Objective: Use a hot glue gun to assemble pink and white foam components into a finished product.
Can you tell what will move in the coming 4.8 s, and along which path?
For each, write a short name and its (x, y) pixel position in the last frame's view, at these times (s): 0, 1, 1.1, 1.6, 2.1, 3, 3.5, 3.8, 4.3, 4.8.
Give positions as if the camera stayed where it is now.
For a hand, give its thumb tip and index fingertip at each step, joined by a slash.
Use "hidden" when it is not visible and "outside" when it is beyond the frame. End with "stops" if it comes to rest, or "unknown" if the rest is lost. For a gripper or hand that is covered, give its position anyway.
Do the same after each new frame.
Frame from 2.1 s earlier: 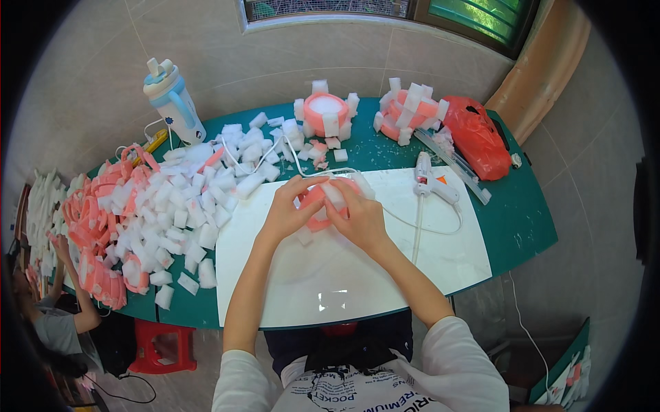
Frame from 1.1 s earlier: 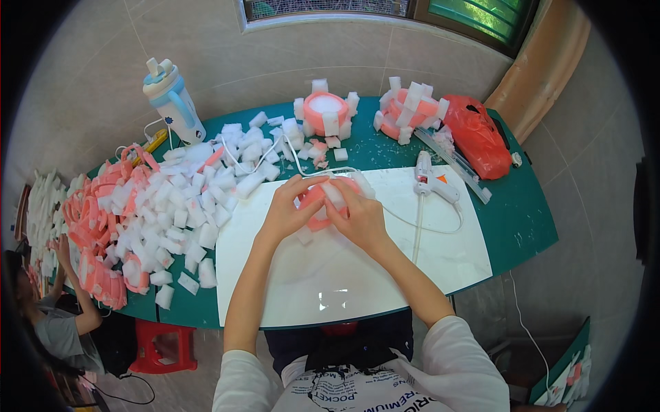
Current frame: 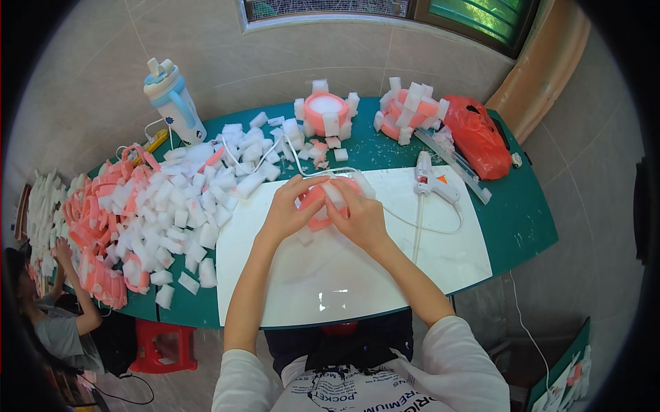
pink foam ring with white blocks attached: (325, 203) (325, 203) (324, 204) (325, 204) (331, 200) (336, 193) (336, 186) (320, 170) (311, 177) (309, 181)
left hand: (319, 204)/(326, 178) (320, 202)/(327, 177) (320, 203)/(327, 178) (322, 202)/(328, 178) (296, 180)/(305, 165) (320, 217)/(320, 206) (321, 210)/(323, 196) (302, 182)/(300, 164) (298, 177)/(291, 157) (296, 184)/(295, 166)
right hand: (327, 206)/(333, 180) (329, 204)/(333, 179) (329, 205)/(334, 180) (330, 204)/(335, 183) (343, 190)/(349, 176) (356, 178)/(359, 166) (360, 175)/(364, 163) (354, 179)/(359, 170) (344, 187)/(337, 190) (334, 199)/(325, 204)

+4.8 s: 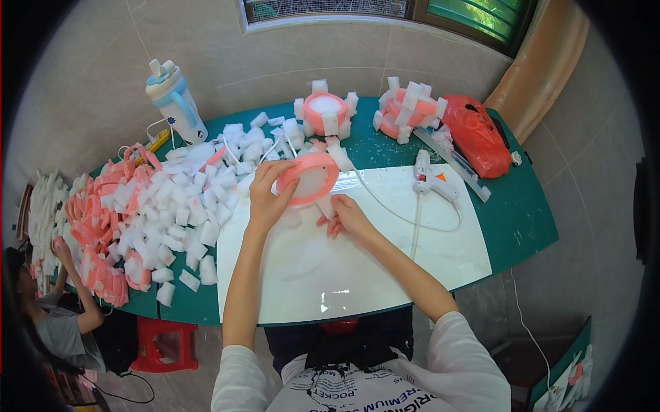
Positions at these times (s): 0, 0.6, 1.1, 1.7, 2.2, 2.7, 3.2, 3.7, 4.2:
pink foam ring with white blocks attached: (308, 179) (316, 182) (321, 183) stops
white hot glue gun: (430, 177) (430, 177) (430, 177) (430, 177) (430, 177) (432, 175) (452, 155) (436, 166) (387, 181)
left hand: (295, 183)/(294, 165) (301, 186)/(305, 169) (304, 189)/(311, 170) (309, 189)/(307, 167) (309, 185)/(304, 174) (313, 184)/(309, 172) (316, 186)/(312, 173) (312, 185)/(311, 170) (317, 186)/(313, 171)
right hand: (333, 197)/(325, 203) (330, 202)/(326, 206) (338, 208)/(342, 207) (346, 190)/(342, 171) (349, 188)/(340, 169) (442, 195)/(440, 173) (451, 176)/(458, 162) (426, 196)/(420, 188) (384, 214)/(378, 209)

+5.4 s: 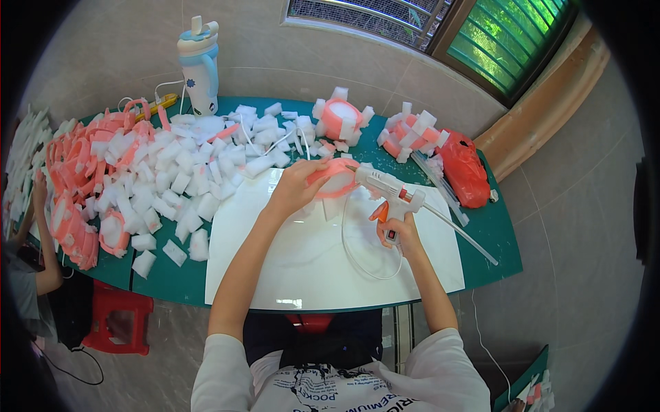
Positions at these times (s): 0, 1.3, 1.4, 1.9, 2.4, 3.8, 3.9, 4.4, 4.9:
white hot glue gun: (390, 193) (425, 197) (428, 197) (433, 199) stops
white foam block: hidden hidden hidden hidden hidden (186, 183) (195, 174) (360, 155) (345, 166)
right hand: (385, 224)/(376, 215) (422, 212)/(432, 199) (425, 211)/(435, 197) (436, 213)/(440, 199) (441, 198)/(440, 185) (187, 198)/(186, 176) (192, 189)/(192, 162) (364, 172)/(372, 146) (357, 181)/(353, 158)

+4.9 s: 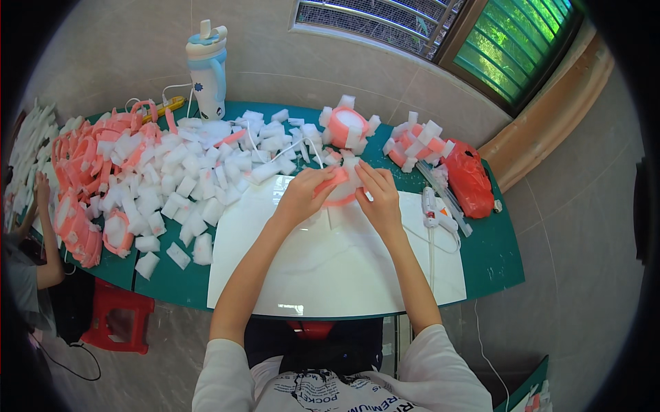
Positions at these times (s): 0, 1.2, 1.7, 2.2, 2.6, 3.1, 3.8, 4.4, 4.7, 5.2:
left hand: (332, 189)/(331, 176) (327, 191)/(327, 179) (329, 192)/(329, 180) (328, 192)/(332, 176) (327, 191)/(344, 172) stops
right hand: (361, 190)/(357, 167) (357, 189)/(353, 172) (355, 187)/(352, 175) (353, 190)/(351, 175) (353, 185)/(351, 172) (350, 173)/(347, 164) (350, 169)/(350, 166) (348, 167)/(351, 163) (351, 167)/(353, 162) (353, 166)/(356, 162)

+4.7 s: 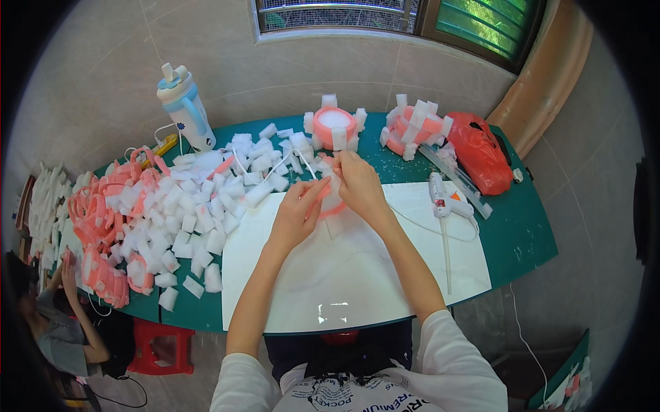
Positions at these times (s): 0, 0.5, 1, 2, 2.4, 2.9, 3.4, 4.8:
right hand: (338, 172)/(339, 167) (342, 171)/(343, 166) (350, 162)/(349, 158) (406, 153)/(404, 144) (405, 142)/(404, 136) (338, 189)/(329, 172) (338, 187)/(331, 175) (340, 178)/(337, 174)

